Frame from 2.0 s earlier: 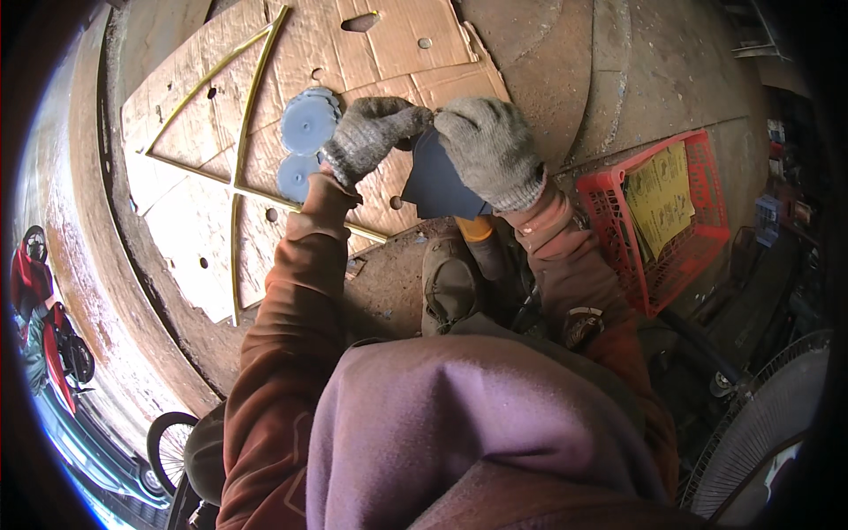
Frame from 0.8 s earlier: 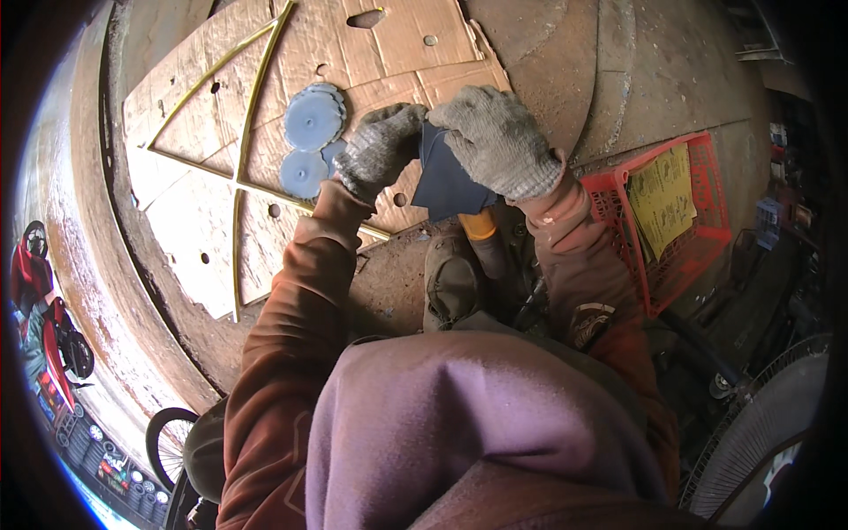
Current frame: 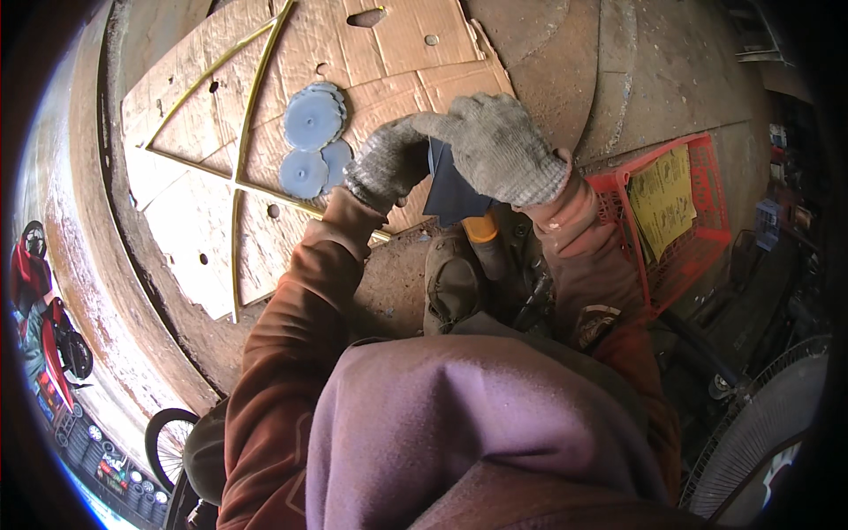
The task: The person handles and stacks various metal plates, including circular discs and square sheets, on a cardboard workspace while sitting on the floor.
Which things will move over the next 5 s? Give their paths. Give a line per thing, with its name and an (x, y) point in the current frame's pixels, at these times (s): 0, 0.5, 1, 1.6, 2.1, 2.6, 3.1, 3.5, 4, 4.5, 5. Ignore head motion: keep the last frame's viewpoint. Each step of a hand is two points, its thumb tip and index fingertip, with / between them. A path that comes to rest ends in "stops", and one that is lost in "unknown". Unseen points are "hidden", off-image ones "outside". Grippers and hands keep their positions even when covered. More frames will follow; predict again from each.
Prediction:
stack of square blue-grey sheets: (457, 179) (466, 176) (467, 170) (472, 167) (470, 169) (453, 173) (449, 173) (450, 174) (449, 173) stops
left hand: (421, 126)/(442, 125) (428, 126)/(437, 130) (418, 129)/(429, 132) (445, 149)/(437, 137) (443, 142)/(439, 133) (406, 144)/(426, 115) (417, 149)/(433, 128) (423, 149)/(437, 134) (423, 151)/(435, 134) (426, 128)/(439, 112) (429, 125)/(447, 107)
right hand: (454, 141)/(425, 123) (455, 134)/(442, 122) (466, 124)/(465, 112) (473, 130)/(468, 101) (472, 134)/(462, 98) (461, 153)/(458, 132) (465, 154)/(462, 137) (466, 159)/(465, 146) (468, 159)/(464, 146) (469, 160)/(467, 150) (464, 154)/(469, 142)

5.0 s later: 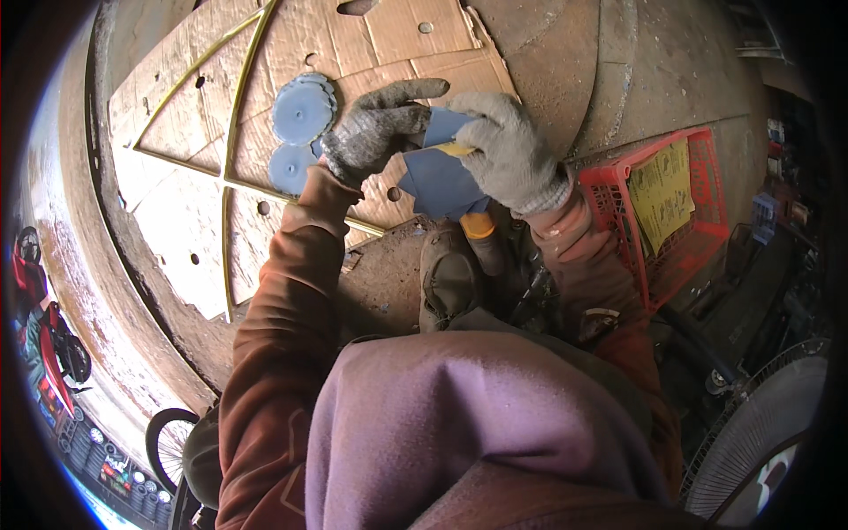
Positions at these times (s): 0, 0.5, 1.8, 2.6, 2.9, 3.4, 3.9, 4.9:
stack of square blue-grey sheets: (447, 168) (455, 167) (449, 168) (461, 184) stops
stack of worn round discs: (303, 109) (303, 109) (303, 109) (303, 109) (306, 105) (265, 88) (471, 233) (466, 170)
left hand: (422, 117)/(441, 98) (418, 120)/(434, 108) (395, 151)/(408, 132) (331, 119)/(308, 107) (324, 118)/(283, 96) (265, 85)/(256, 74) (451, 180)/(419, 129) (449, 150)/(437, 120)
right hand: (459, 147)/(465, 134) (454, 144)/(462, 127) (471, 138)/(475, 115) (515, 139)/(547, 117) (526, 151)/(548, 131) (541, 148)/(564, 128) (493, 208)/(505, 168) (484, 170)/(501, 134)

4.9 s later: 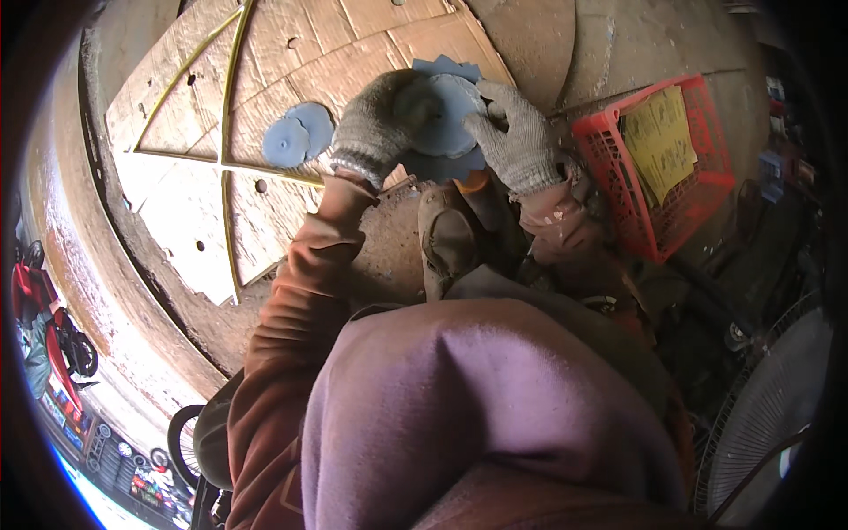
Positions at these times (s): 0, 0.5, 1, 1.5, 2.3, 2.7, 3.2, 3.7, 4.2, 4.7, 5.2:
stack of worn round discs: (441, 115) (449, 111) (462, 102) (445, 91) (271, 79) (376, 113) (369, 114) (372, 115) stops
orange angle grinder: (474, 185) (474, 185) (474, 185) (474, 185) (459, 172) (429, 168) stops
left hand: (430, 107)/(417, 81) (445, 108)/(423, 76) (421, 101)/(408, 77) (422, 88)/(398, 61) (251, 95)/(236, 77) (372, 113)/(346, 84) (373, 113)/(341, 85) (363, 119)/(328, 97) (366, 116)/(343, 106) (373, 115)/(356, 107) (294, 133)/(276, 117)
right hand: (469, 123)/(481, 88) (463, 117)/(488, 83) (493, 93)/(501, 64) (487, 100)/(493, 76) (445, 181)/(462, 147) (423, 178)/(439, 142) (393, 112)/(421, 76) (384, 114)/(411, 68) (383, 122)/(411, 87) (383, 113)/(402, 91) (407, 96)/(412, 84)

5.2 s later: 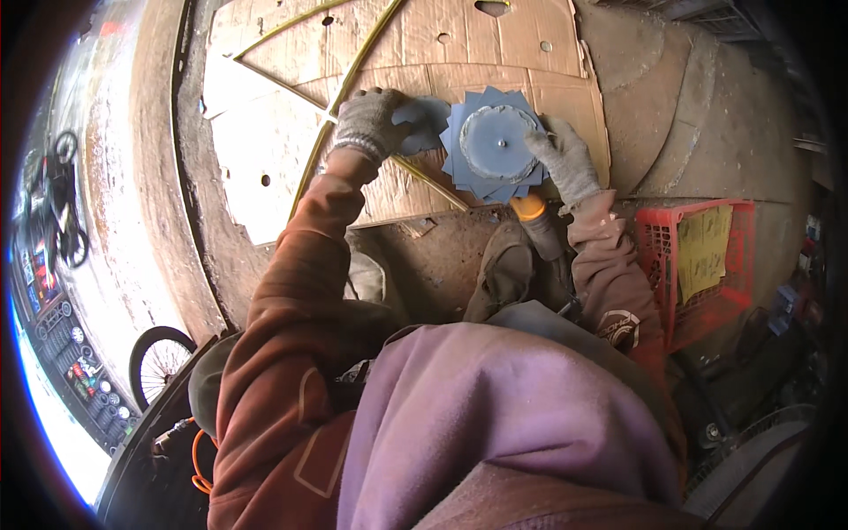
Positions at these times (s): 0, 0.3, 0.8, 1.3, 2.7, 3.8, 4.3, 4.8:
small blue-grey disc: (404, 129) (400, 128) (400, 128) (400, 128) hidden (580, 225) (687, 276) (683, 282)
small blue-grey disc: (429, 121) (429, 121) (429, 121) (424, 125) (558, 226) (625, 299) (686, 275) (682, 282)
left hand: (407, 118)/(395, 95) (359, 77)/(352, 67) (394, 111)/(383, 86) (432, 121)/(414, 94) (378, 117)/(361, 110) (585, 256)/(628, 183) (216, 165)/(215, 134) (217, 177)/(219, 141)
right hand: (529, 133)/(531, 123) (563, 140)/(547, 148) (563, 152)/(552, 161) (564, 152)/(556, 162) (558, 231)/(562, 221) (603, 253)/(612, 232) (687, 257)/(683, 257) (683, 266)/(685, 269)

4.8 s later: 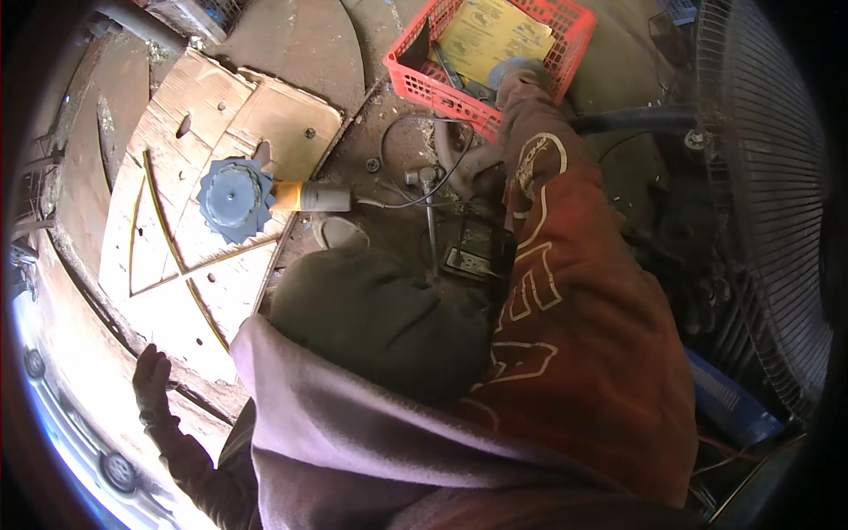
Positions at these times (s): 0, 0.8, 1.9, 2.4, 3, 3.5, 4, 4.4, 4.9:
stack of worn round discs: (232, 195) (232, 195) (232, 195) (229, 199) (230, 200) (230, 200) (231, 202) (226, 204) (217, 210)
small blue-grey disc: (517, 77) hidden (470, 75) stops
small blue-grey disc: (519, 77) hidden (470, 75) stops
single square blue-grey sheet: hidden (425, 35) (198, 236) stops
left hand: (163, 363)/(152, 346) (162, 357)/(150, 339) (185, 241)/(185, 241) (241, 197)/(240, 202) (233, 203)/(232, 196) (233, 202)/(236, 195) (238, 198)/(240, 196) (225, 213)/(223, 205) (228, 211)/(224, 202)
right hand: (511, 67)/(519, 66) (432, 34)/(437, 27) (251, 176)/(260, 142) (245, 194)/(257, 158) (253, 184)/(263, 150) (253, 185)/(262, 170) (254, 194)/(261, 174) (256, 193)/(256, 148) (251, 190)/(226, 163)

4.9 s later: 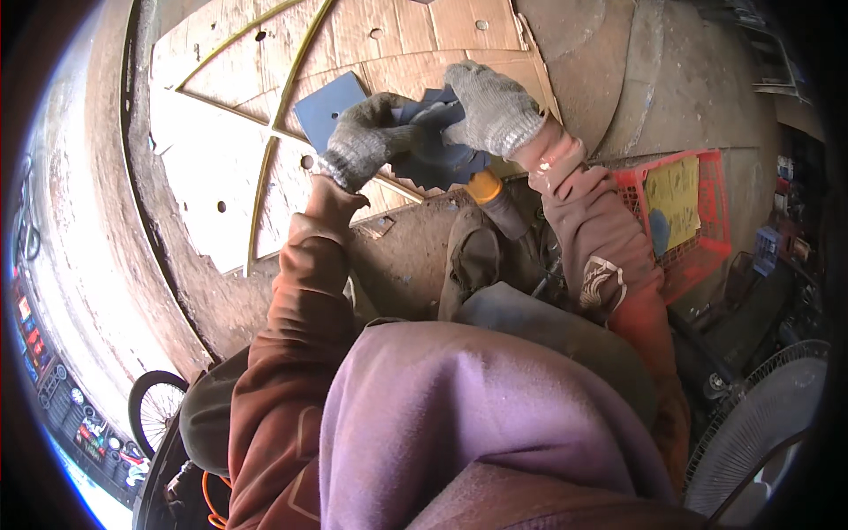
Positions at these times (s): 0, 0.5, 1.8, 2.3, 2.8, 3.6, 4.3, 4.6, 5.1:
stack of square blue-grey sheets: (435, 140) (433, 144) (438, 140) (440, 155) (516, 130) (547, 130) stops
stack of worn round discs: (435, 131) (437, 124) (441, 124) (444, 151) (526, 129) (556, 129) stops
single square blue-grey sheet: (331, 114) (331, 114) (331, 114) (331, 114) (342, 120) (435, 115) (453, 125) (452, 132) (446, 135)
left hand: (421, 132)/(418, 115) (430, 129)/(419, 121) (438, 131)/(422, 127) (439, 129)/(428, 127) (343, 126)/(319, 90) (416, 115)/(412, 104) (444, 124)/(420, 102) (436, 129)/(447, 111) (443, 137)/(452, 121)
right hand: (453, 134)/(452, 82) (446, 137)/(455, 92) (445, 130)/(451, 115) (456, 152)/(450, 133) (536, 134)/(526, 122) (565, 133)/(551, 122) stops

